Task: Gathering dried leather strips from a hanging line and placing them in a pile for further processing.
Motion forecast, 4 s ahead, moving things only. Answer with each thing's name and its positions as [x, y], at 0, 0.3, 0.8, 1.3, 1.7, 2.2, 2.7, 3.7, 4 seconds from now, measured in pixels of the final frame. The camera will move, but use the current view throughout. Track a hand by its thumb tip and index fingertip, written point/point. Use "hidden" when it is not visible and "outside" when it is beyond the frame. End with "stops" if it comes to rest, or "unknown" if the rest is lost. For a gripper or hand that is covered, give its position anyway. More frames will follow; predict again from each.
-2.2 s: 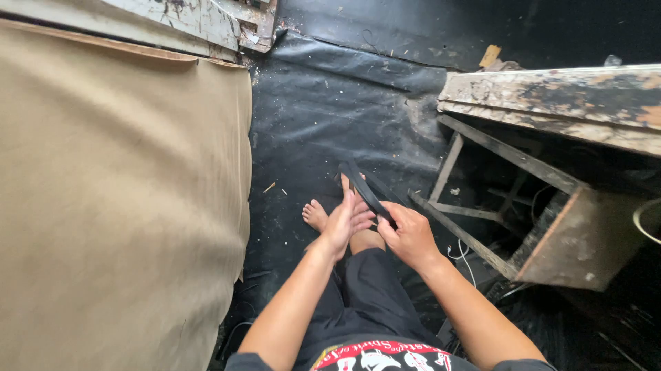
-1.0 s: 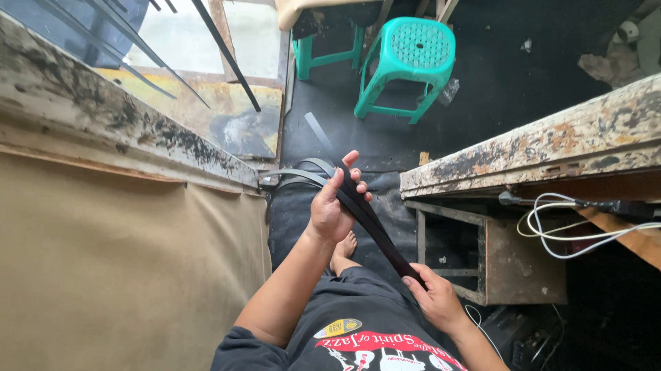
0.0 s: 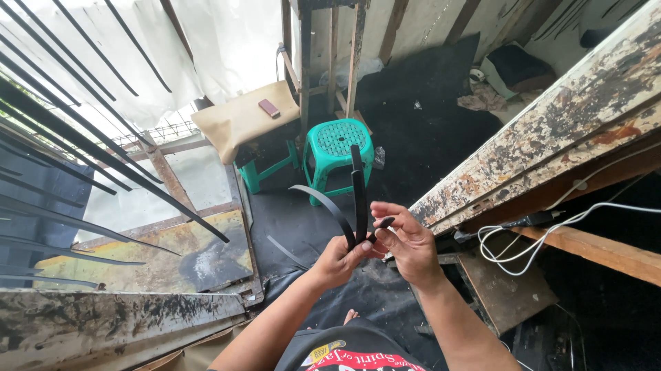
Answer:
bundle of black leather strips: [359, 225] [376, 187] [384, 148] [398, 81] [409, 29] outside outside outside outside
left hand: [381, 241]/[386, 254] [389, 215]/[390, 223] [399, 176]/[383, 183] [391, 113]/[379, 114] outside outside outside outside/[519, 13] outside
right hand: [376, 233]/[374, 226] [375, 178]/[378, 175] [383, 141]/[382, 137] [397, 78]/[398, 77] [408, 38]/[409, 36] outside outside outside outside

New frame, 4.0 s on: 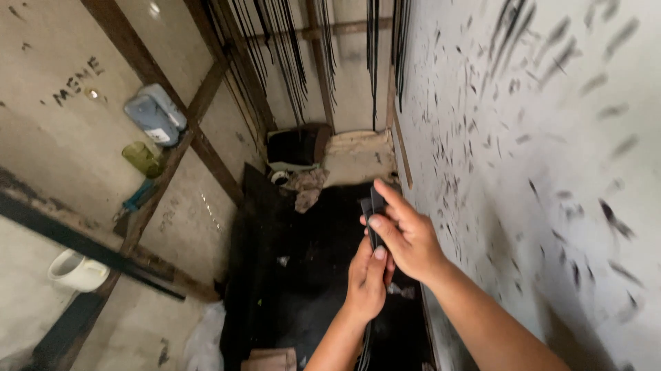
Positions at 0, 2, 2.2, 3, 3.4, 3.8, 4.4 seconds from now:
bundle of black leather strips: [375, 227] hidden hidden [281, 69] [254, 29] [242, 30] [228, 19]

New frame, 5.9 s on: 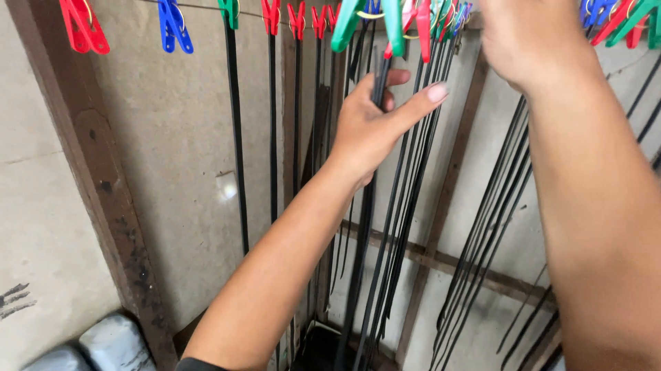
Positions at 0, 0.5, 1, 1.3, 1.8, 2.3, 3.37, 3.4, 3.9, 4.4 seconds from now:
bundle of black leather strips: [364, 227] [394, 214] [397, 202] [391, 185] [399, 181] [421, 165] [415, 147] [414, 147] [410, 134] [416, 130]
left hand: [434, 93]/[411, 83] [420, 73]/[413, 97] [446, 75]/[419, 73] [421, 60]/[422, 56] [423, 78]/[416, 81] [455, 49]/[449, 61] [450, 49]/[443, 54] [449, 49]/[443, 54] [465, 48]/[440, 46] [442, 51]/[441, 52]

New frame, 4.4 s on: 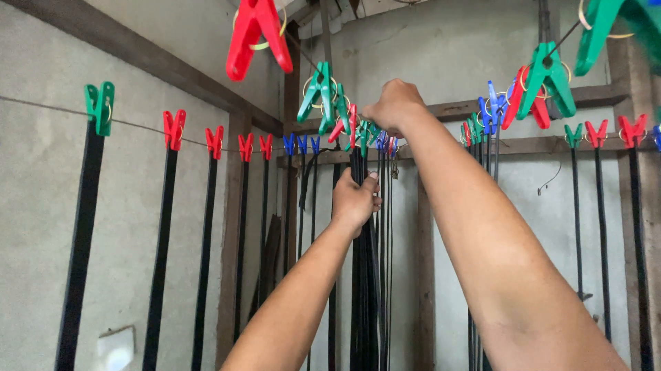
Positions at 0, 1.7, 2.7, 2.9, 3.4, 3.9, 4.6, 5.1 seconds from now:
bundle of black leather strips: [364, 258] [464, 232] [452, 226] [447, 227] [462, 225] [449, 229] [455, 225] [456, 216]
left hand: [373, 174]/[374, 177] [501, 156]/[474, 151] [468, 164]/[459, 160] [455, 168]/[451, 170] [468, 158]/[462, 157] [460, 159]/[452, 160] [466, 165]/[459, 166] [466, 157]/[458, 154]
right hand: [373, 114]/[383, 108] [506, 68]/[486, 69] [450, 101]/[470, 104] [461, 104]/[458, 105] [462, 101]/[460, 104] unknown

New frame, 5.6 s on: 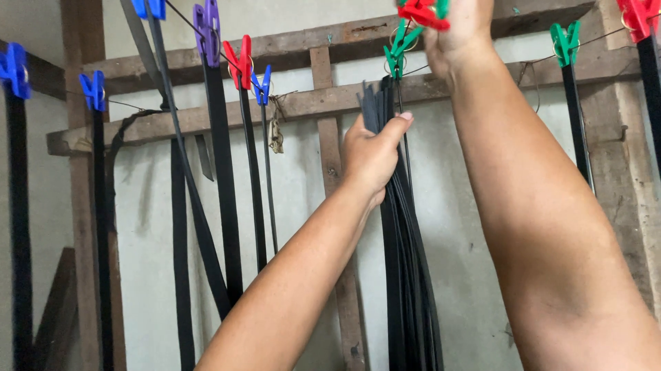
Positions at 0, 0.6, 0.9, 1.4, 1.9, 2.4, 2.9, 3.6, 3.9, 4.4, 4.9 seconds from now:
bundle of black leather strips: [403, 232] [410, 220] [410, 216] [418, 224] [379, 251] outside outside [125, 262] [188, 246] [204, 233] [233, 222]
left hand: [404, 117]/[398, 120] [408, 114]/[400, 115] [411, 112]/[407, 111] [446, 145]/[431, 145] [401, 170]/[386, 174] [291, 257]/[266, 257] [32, 98]/[10, 98] [149, 100]/[135, 97] [192, 86]/[180, 93] [222, 114]/[208, 115] [240, 113]/[226, 113]

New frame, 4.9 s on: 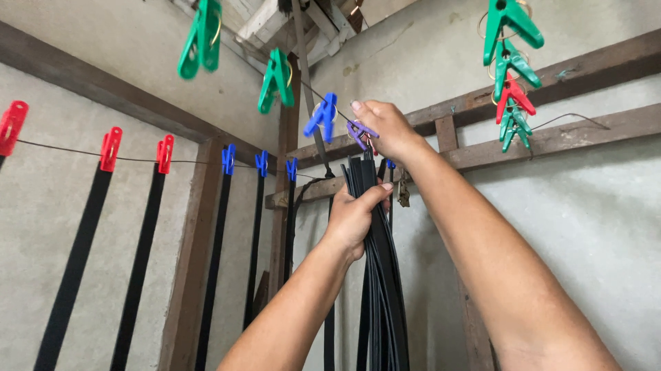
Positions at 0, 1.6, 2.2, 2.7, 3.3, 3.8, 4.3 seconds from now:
bundle of black leather strips: [382, 263] [371, 366] outside hidden hidden hidden hidden
left hand: [390, 186]/[381, 186] [394, 310]/[386, 300] outside unknown
right hand: [353, 101]/[353, 124] outside unknown

